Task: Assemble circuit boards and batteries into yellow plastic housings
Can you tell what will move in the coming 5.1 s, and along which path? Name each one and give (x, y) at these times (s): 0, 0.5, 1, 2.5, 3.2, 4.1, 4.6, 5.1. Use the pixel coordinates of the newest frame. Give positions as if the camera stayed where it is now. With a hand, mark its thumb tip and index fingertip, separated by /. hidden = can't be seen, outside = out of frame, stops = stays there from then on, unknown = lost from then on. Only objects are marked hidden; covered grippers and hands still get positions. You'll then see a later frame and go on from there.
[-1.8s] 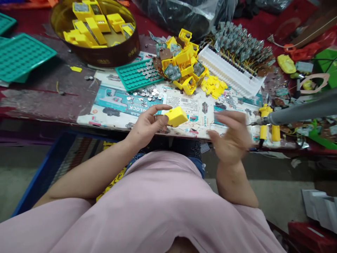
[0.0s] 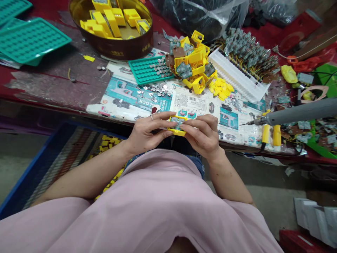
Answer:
left hand: (171, 132)/(178, 127) (172, 133)/(177, 124) (171, 133)/(177, 117) (175, 135)/(173, 106) (177, 138)/(175, 109) (178, 139)/(175, 109) (174, 138)/(172, 110) (175, 138)/(176, 114)
right hand: (184, 132)/(179, 128) (185, 132)/(178, 129) (185, 133)/(177, 129) (178, 131)/(175, 126) (178, 131)/(177, 124) (178, 131)/(175, 125) (183, 129)/(180, 123) (183, 127)/(183, 121)

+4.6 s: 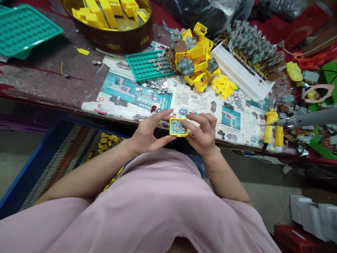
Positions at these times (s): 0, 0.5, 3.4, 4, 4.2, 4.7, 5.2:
yellow plastic housing: (179, 127) (179, 128) (170, 94) (183, 117) stops
small gray-green circuit board: (179, 127) (179, 128) hidden (183, 117) stops
gray electric screwdriver: (316, 118) (316, 118) hidden (332, 131) outside (332, 132) (330, 133)
left hand: (174, 139)/(172, 110) (175, 139)/(177, 114) (164, 94)/(170, 96) (178, 124)/(179, 107) (182, 125)/(181, 106) (178, 125)/(182, 115) (178, 124)/(181, 111)

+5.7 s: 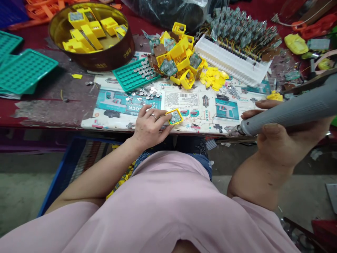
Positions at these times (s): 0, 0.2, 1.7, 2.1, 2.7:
gray electric screwdriver: (292, 112) (292, 111) hidden hidden (302, 101)
left hand: (171, 125)/(171, 118) (170, 125)/(171, 117) (173, 123)/(176, 106) (179, 127)/(180, 102) (180, 128)/(181, 101)

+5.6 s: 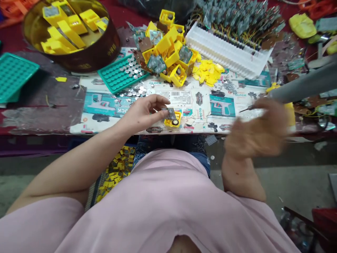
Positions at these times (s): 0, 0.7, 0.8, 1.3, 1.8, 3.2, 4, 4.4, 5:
yellow plastic housing: (173, 121) (164, 119) (164, 119) (165, 119) (164, 119) (165, 123) stops
small gray-green circuit board: (171, 114) (155, 102) (150, 100) (147, 109) hidden hidden (146, 118) stops
yellow soldering iron: (274, 95) (274, 95) (274, 95) (274, 95) (274, 95) (272, 101) outside (215, 94) (239, 121)
left hand: (170, 113)/(167, 108) (153, 98)/(154, 102) (148, 96)/(151, 100) (146, 106)/(149, 102) (165, 124)/(166, 100) (156, 106)/(157, 102) (201, 130)/(211, 122) (218, 81)/(221, 87) (205, 137)/(216, 123)

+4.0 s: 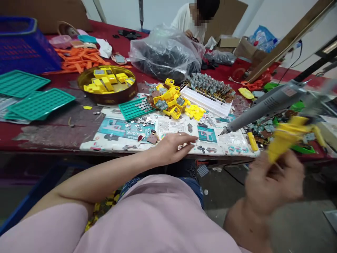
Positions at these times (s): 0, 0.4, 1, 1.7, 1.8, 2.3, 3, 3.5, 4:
yellow soldering iron: (284, 139) (197, 126) (211, 141) (199, 161) (199, 161) (199, 160) (199, 163) (196, 164) (202, 167)
left hand: (193, 146)/(199, 141) (200, 117)/(203, 121) (196, 152)/(202, 143) (162, 143)/(158, 143) (162, 143)/(158, 143) (162, 144)/(158, 143) (160, 143)/(158, 143) (160, 144)/(156, 145) (159, 144)/(156, 145)
right hand: (253, 156)/(277, 144) (192, 160)/(192, 155) (219, 140)/(222, 121) (189, 159)/(192, 155) (189, 160)/(192, 157) (188, 160)/(191, 158) (186, 160)/(191, 158) (184, 160)/(188, 160) (188, 166)/(191, 164)

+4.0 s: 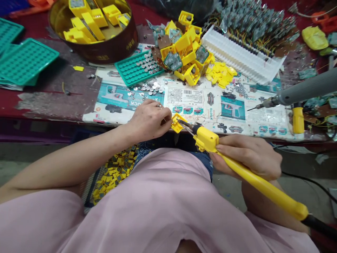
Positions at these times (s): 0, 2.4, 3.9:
yellow soldering iron: (234, 164) (250, 142) (246, 133)
right hand: (207, 152)/(212, 152) (238, 131)/(246, 123) (233, 125)/(246, 114)

